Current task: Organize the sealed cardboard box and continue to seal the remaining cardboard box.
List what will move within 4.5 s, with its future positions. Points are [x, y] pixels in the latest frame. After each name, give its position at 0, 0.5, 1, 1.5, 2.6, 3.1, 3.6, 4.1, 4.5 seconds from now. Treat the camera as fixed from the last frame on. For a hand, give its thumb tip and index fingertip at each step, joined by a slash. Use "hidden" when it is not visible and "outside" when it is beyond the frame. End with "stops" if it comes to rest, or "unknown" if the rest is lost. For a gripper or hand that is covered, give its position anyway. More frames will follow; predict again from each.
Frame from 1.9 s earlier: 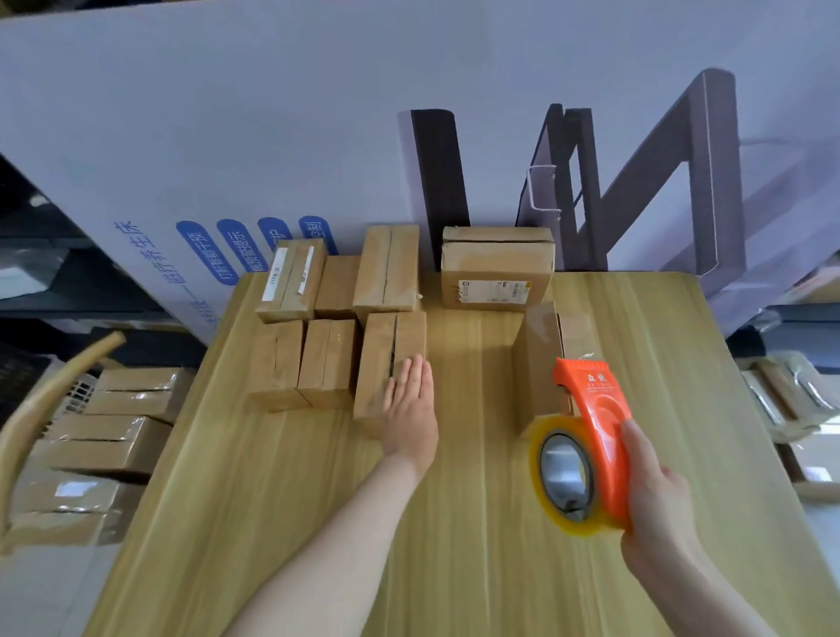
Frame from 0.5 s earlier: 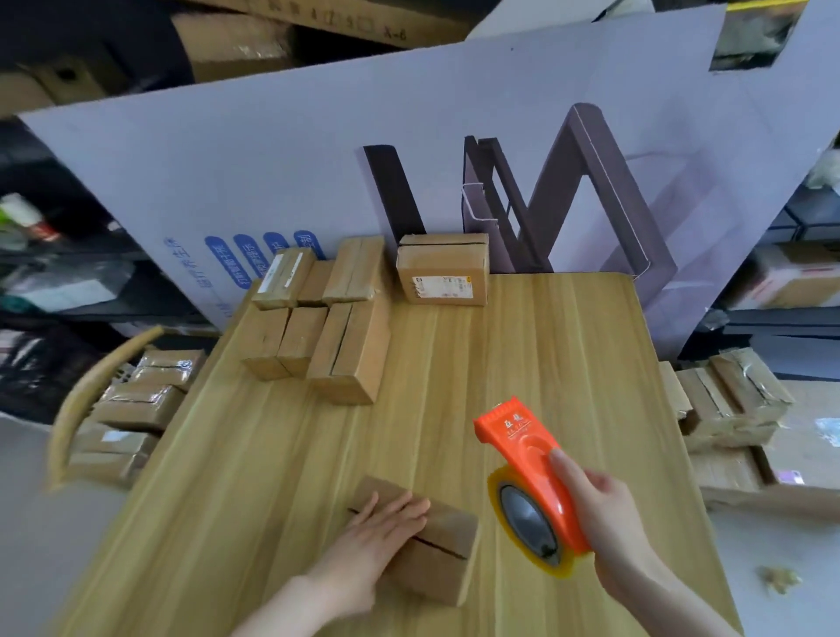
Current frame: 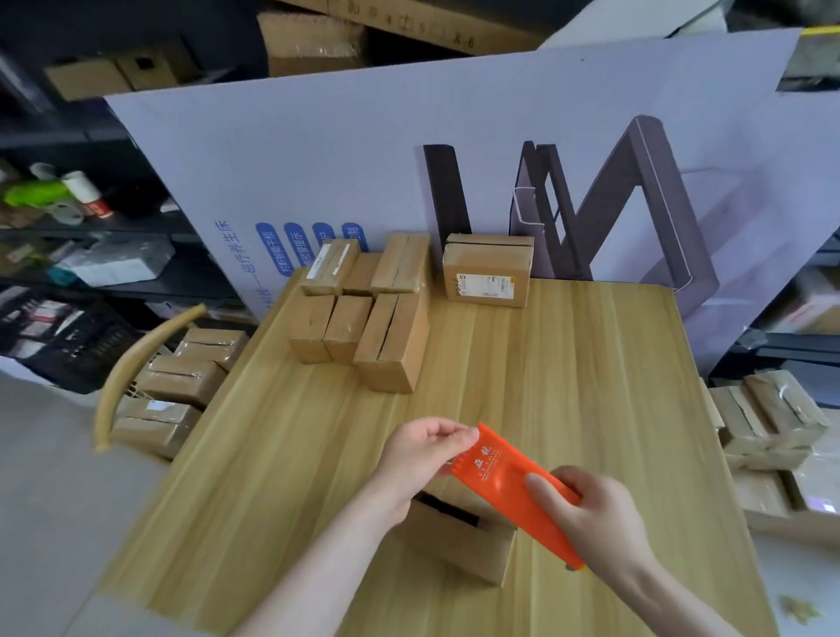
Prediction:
orange tape dispenser: [512, 489] [464, 478] [446, 484] [481, 508] [456, 504] [453, 506] [554, 548] [562, 572] [558, 555]
left hand: [476, 431]/[475, 438] [425, 425]/[421, 425] [375, 433]/[380, 426] [367, 450]/[365, 453] [379, 464]/[396, 482] [418, 445]/[423, 467] [420, 445]/[417, 475] [457, 478]/[450, 464] [491, 504]/[481, 486]
right hand: [527, 480]/[542, 512] [480, 465]/[494, 496] [452, 466]/[482, 501] [467, 470]/[502, 494] [449, 467]/[480, 488] [448, 469]/[480, 493] [547, 523]/[581, 550] [566, 549]/[600, 573] [554, 516]/[580, 534]

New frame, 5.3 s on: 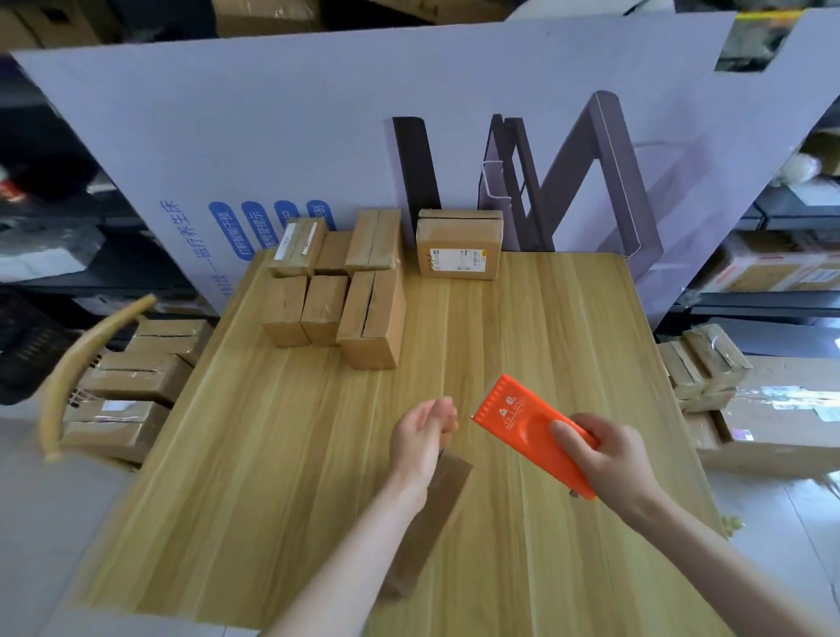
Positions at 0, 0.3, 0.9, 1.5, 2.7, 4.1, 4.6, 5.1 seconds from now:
orange tape dispenser: [534, 433] [519, 436] [484, 445] [540, 496] [529, 462] [518, 463] stops
small plain cardboard box: [428, 523] [428, 523] [428, 523] [428, 523] [467, 513] [476, 512] [468, 514] [467, 517]
left hand: [446, 400]/[452, 406] [457, 395]/[466, 403] [410, 413]/[426, 406] [415, 427]/[413, 436] [430, 455]/[423, 467] [432, 463]/[425, 448] [420, 467]/[413, 467] [427, 471]/[420, 482]
right hand: [551, 423]/[556, 449] [541, 429]/[545, 450] [491, 431]/[515, 448] [536, 468]/[562, 491] [538, 439]/[562, 475] [541, 434]/[541, 479] [537, 433]/[536, 477] [535, 441]/[531, 481]

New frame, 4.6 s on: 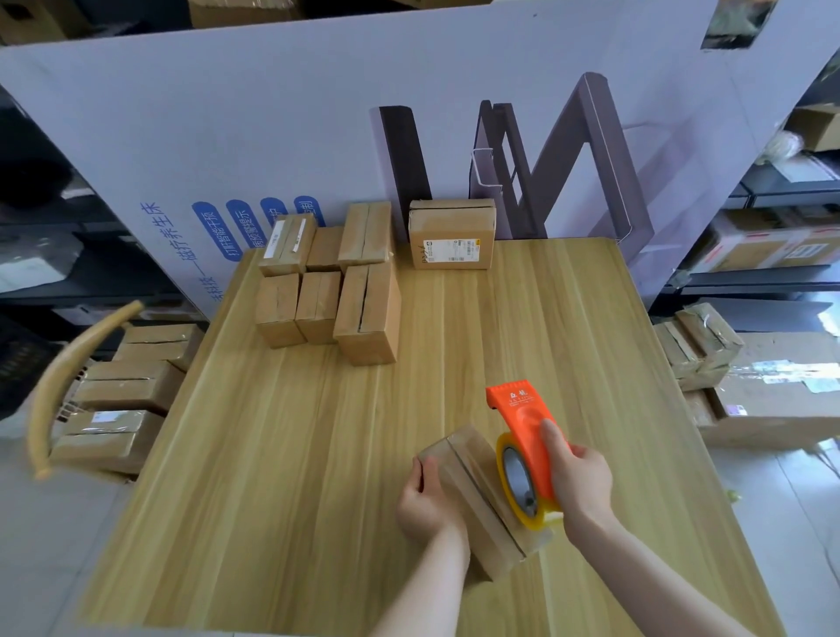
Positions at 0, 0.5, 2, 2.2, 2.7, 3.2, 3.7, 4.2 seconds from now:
orange tape dispenser: [525, 452] [525, 454] [538, 440] [528, 431] [511, 434] [493, 430] [560, 469] [529, 468]
small plain cardboard box: [480, 503] [480, 505] [428, 468] [424, 472] [422, 489] stops
left hand: [428, 459]/[420, 460] [435, 463]/[429, 474] [397, 451]/[378, 433] [392, 451]/[386, 448] [455, 377]/[468, 389] [445, 390]/[444, 384] [393, 394]/[391, 378] [414, 409]/[413, 402]
right hand: [545, 418]/[546, 462] [544, 426]/[541, 466] [551, 422]/[552, 448] [545, 423]/[545, 444] [522, 426]/[533, 444] [505, 425]/[526, 444] [570, 454]/[593, 480] [533, 447]/[556, 470]

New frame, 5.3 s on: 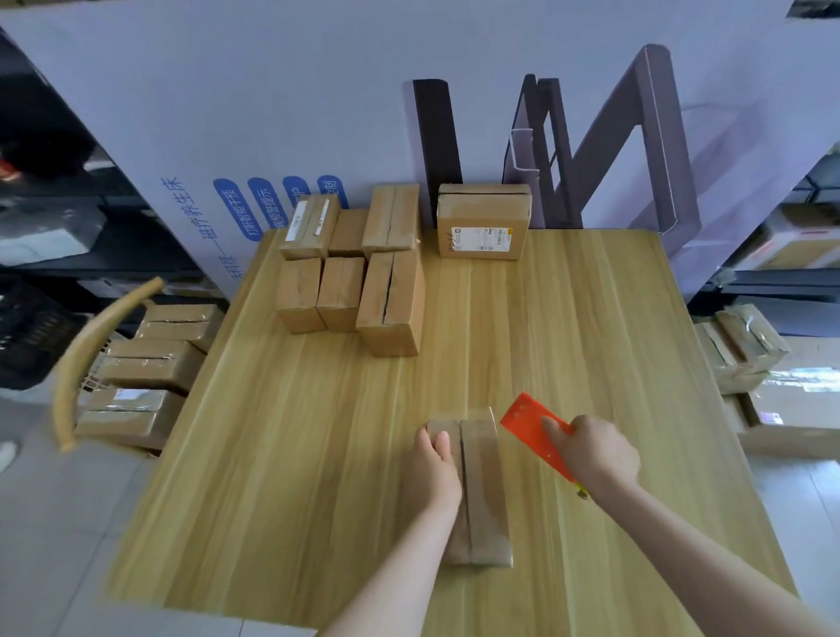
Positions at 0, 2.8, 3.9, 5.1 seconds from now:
orange tape dispenser: [541, 437] [560, 449] [632, 413] [612, 251]
small plain cardboard box: [472, 489] [507, 512] [474, 415] [439, 254]
left hand: [436, 433]/[419, 428] [506, 418]/[509, 432] [536, 449]/[492, 413] [537, 203]/[513, 184]
right hand: [549, 413]/[568, 446] [596, 425]/[577, 468] [660, 387]/[652, 429] [638, 228]/[627, 256]

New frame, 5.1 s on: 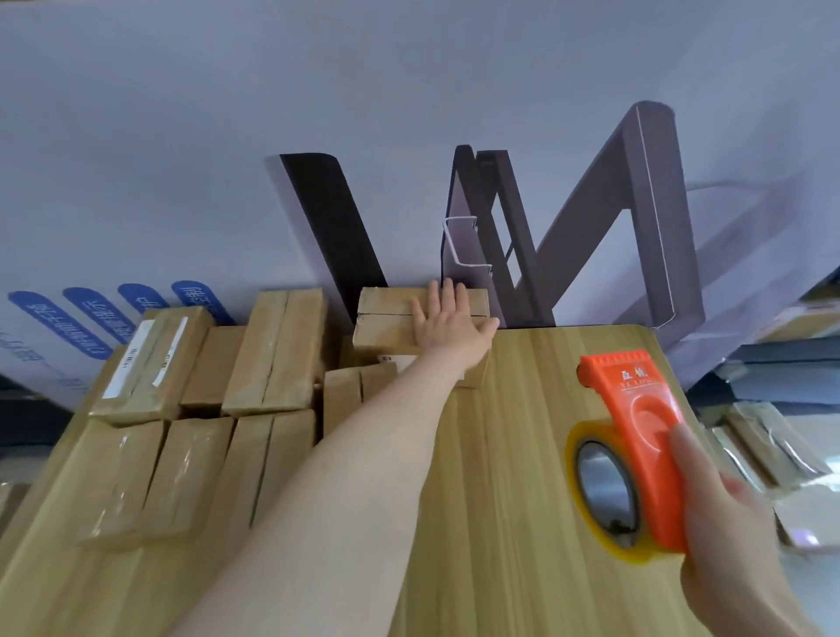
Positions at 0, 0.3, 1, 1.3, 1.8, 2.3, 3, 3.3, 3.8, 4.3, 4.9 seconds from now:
orange tape dispenser: [630, 453] [657, 369] [630, 440] [678, 477] outside outside hidden hidden hidden hidden hidden
small plain cardboard box: [354, 397] [354, 397] [371, 358] stops
cardboard box with white shipping label: [420, 334] [485, 413] [528, 544] [542, 585] outside outside outside stops
left hand: [493, 316]/[458, 283] [551, 464]/[551, 391] [414, 365]/[386, 337] [559, 469]/[564, 448] outside outside outside unknown
right hand: [673, 418]/[660, 470] [717, 332]/[697, 375] [685, 406]/[655, 462] [740, 440]/[714, 492] outside outside unknown

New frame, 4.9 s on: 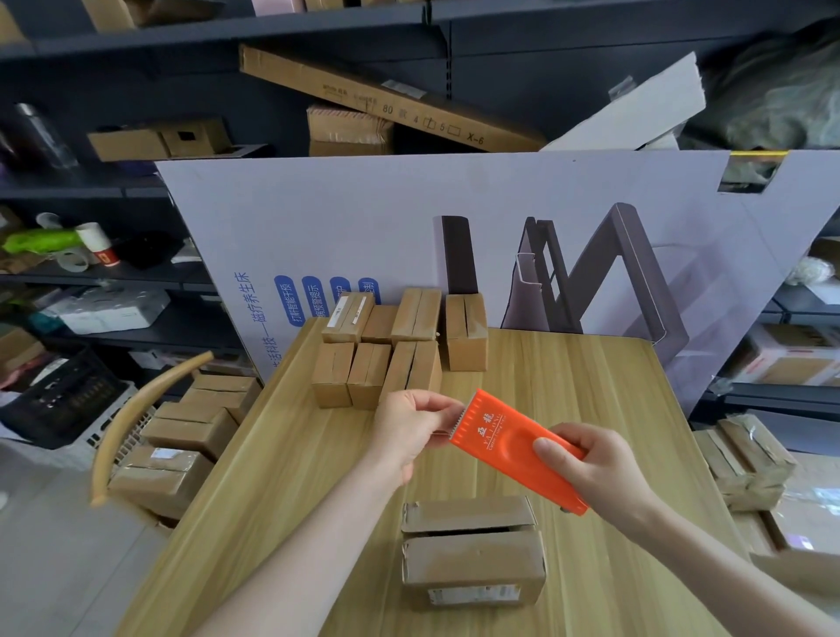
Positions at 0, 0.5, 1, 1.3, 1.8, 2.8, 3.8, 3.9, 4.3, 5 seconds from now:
orange tape dispenser: [516, 448] [510, 450] [596, 503] [592, 508] [571, 517] [569, 525] [578, 525] [572, 525] [587, 502] [586, 485]
cardboard box with white shipping label: [471, 552] [471, 552] [471, 552] [471, 552] [471, 552] [471, 545] [472, 545] [470, 545] [464, 554] [493, 566]
left hand: [468, 409]/[464, 410] [437, 417]/[441, 414] [376, 492]/[374, 490] [393, 513]/[390, 514] [397, 546]/[390, 542] [486, 491]/[480, 520] [489, 488]/[486, 517] [490, 489]/[484, 517] [495, 505]/[473, 511] [526, 439]/[539, 448]
right hand: [534, 443]/[542, 462] [517, 441]/[535, 460] [591, 488]/[614, 504] [576, 491]/[603, 500] [557, 500]/[583, 507] [565, 513]/[593, 528] [557, 487]/[578, 493] [560, 499]/[571, 512] [601, 491]/[610, 517] [609, 482]/[609, 498]

